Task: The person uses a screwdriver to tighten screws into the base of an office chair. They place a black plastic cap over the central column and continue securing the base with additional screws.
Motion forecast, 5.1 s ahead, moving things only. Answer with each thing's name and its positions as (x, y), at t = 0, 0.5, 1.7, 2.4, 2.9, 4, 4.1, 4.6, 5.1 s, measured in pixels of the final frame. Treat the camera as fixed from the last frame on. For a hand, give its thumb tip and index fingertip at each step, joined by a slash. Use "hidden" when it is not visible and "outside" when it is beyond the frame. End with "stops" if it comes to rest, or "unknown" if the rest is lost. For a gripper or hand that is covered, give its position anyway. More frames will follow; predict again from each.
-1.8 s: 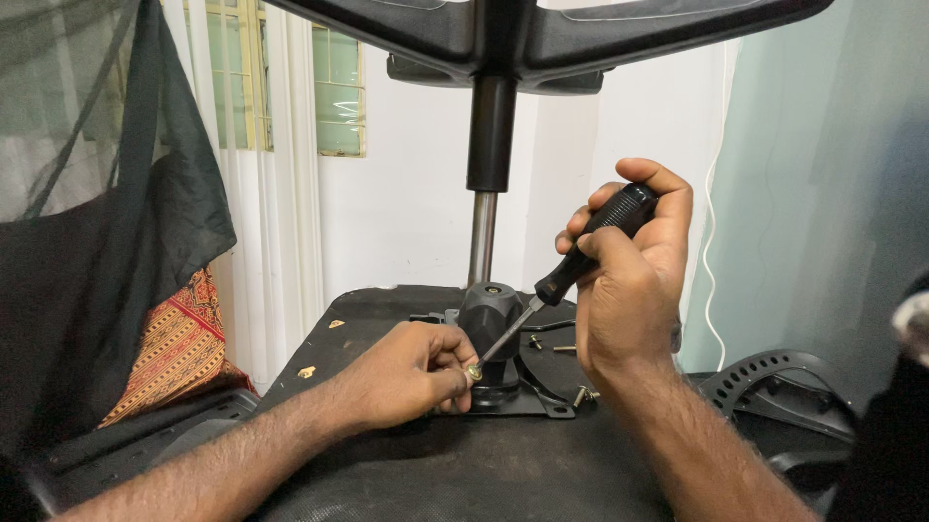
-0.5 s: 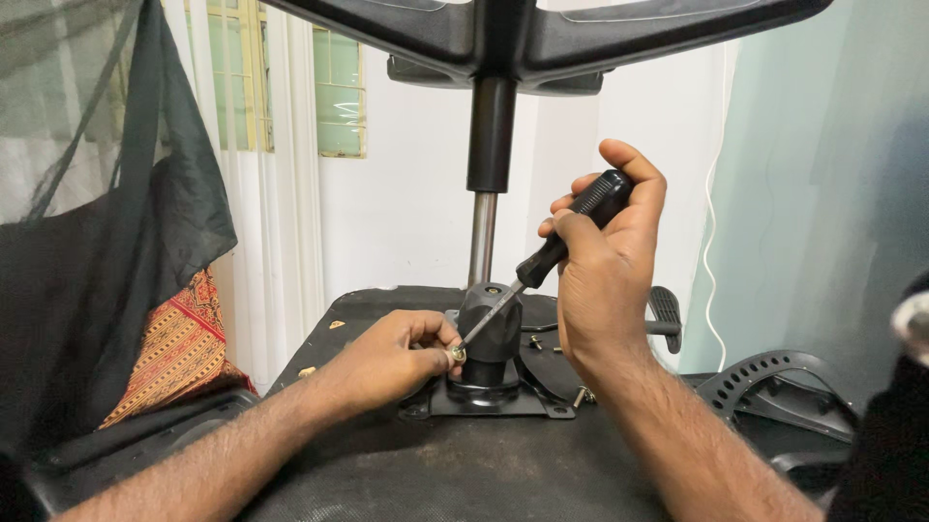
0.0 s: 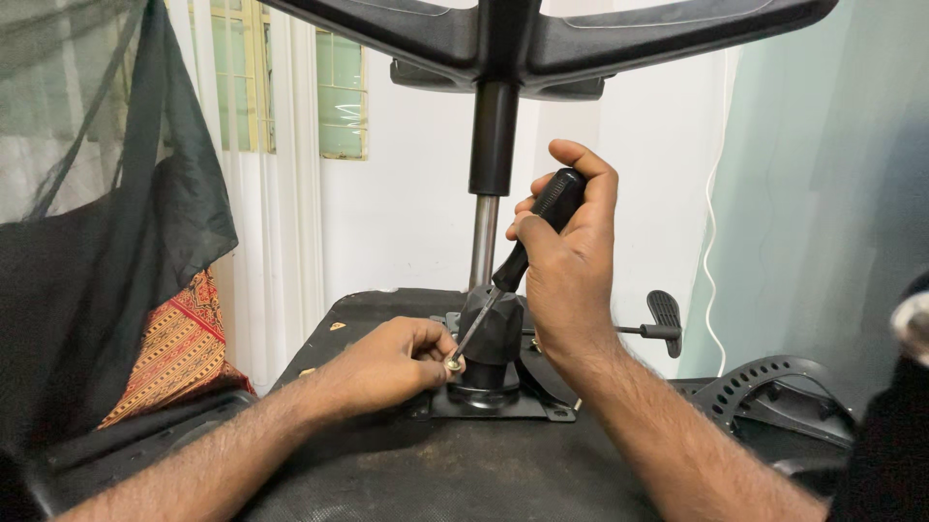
black-handled screwdriver: (515, 264) (486, 280) (459, 286) (450, 288) (436, 286) stops
brass screw with washer: (454, 365) (435, 384) (418, 403) stops
left hand: (452, 372)/(456, 375) (433, 401)/(440, 397) (430, 391)/(431, 386) (432, 381)/(428, 380) (440, 330)/(433, 331) (428, 265)/(440, 263) (436, 277)/(432, 261) (417, 273)/(427, 260) (436, 286)/(427, 264)
right hand: (531, 220)/(555, 152) (495, 234)/(510, 169) (460, 243)/(475, 177) (447, 240)/(457, 173) (436, 218)/(434, 172) (427, 228)/(432, 179) (418, 231)/(434, 181) (432, 233)/(437, 180) (424, 241)/(447, 184)

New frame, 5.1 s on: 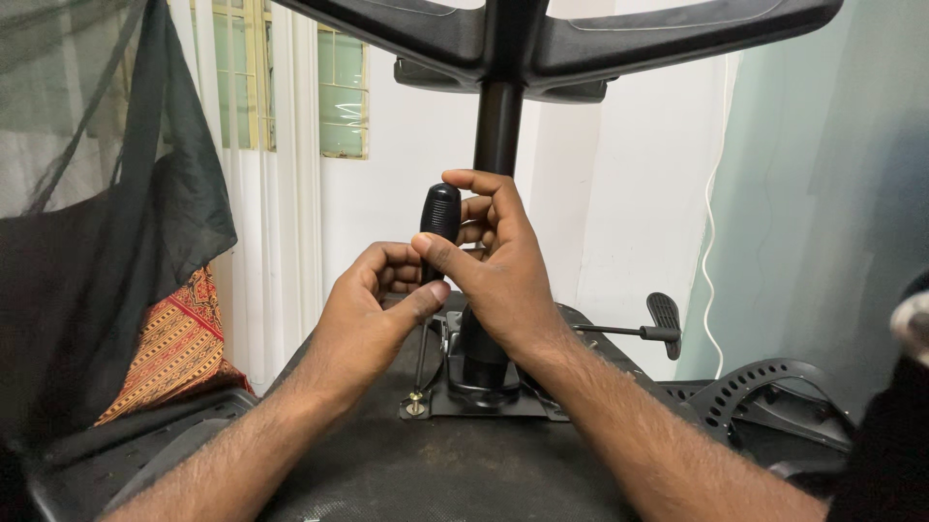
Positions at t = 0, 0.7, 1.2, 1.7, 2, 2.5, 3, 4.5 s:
left hand: (437, 287)/(428, 265) (410, 271)/(414, 249) (425, 283)/(411, 251) (420, 277)/(416, 254) (438, 298)/(417, 258) (411, 283)/(418, 254) (437, 295)/(417, 263) (432, 298)/(400, 243)
right hand: (426, 242)/(449, 185) (438, 243)/(444, 198) stops

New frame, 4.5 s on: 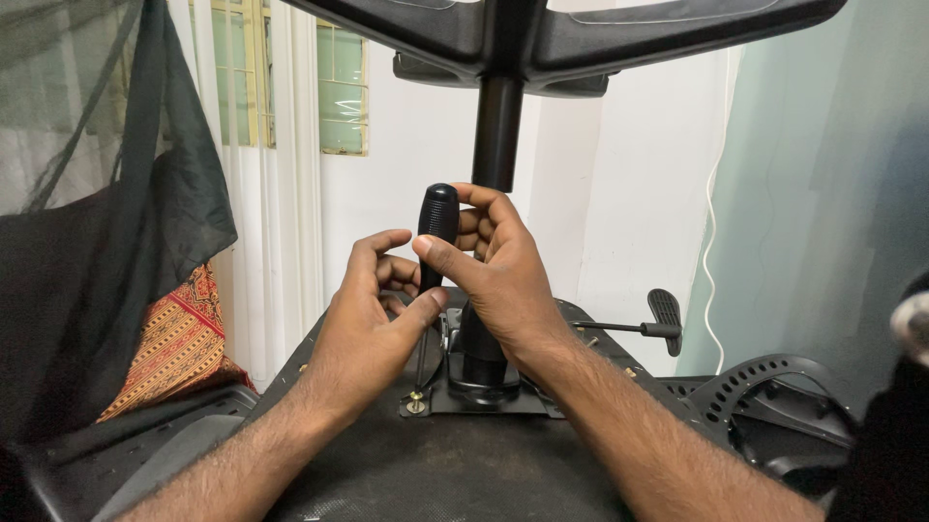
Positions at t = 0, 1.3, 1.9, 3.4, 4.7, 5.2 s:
black-handled screwdriver: (430, 287) (432, 283) (436, 282) (442, 286) (455, 286) (445, 285)
left hand: (436, 293)/(404, 239) (436, 293)/(425, 257) (434, 290)/(419, 252) (447, 299)/(425, 253) (446, 306)/(440, 278) (444, 299)/(424, 255)
right hand: (425, 242)/(448, 200) (451, 244)/(460, 200) (443, 241)/(455, 195) (439, 240)/(458, 208) (450, 250)/(458, 223) (440, 225)/(451, 229)

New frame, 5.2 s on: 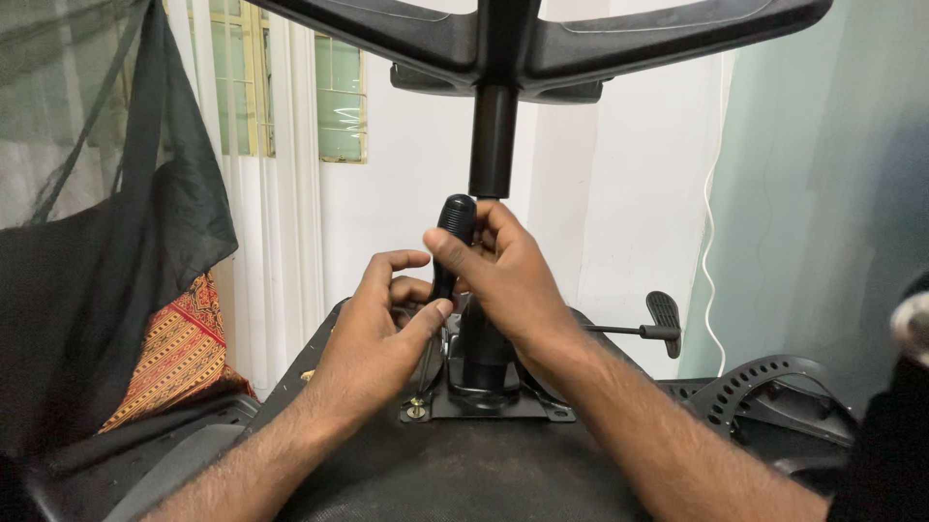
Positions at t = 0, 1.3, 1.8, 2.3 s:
left hand: (440, 308)/(420, 264) (422, 289)/(403, 250) (434, 301)/(415, 257) (436, 301)/(407, 254)
right hand: (434, 235)/(446, 239) (436, 221)/(431, 191) (455, 208)/(441, 181) (434, 226)/(435, 194)

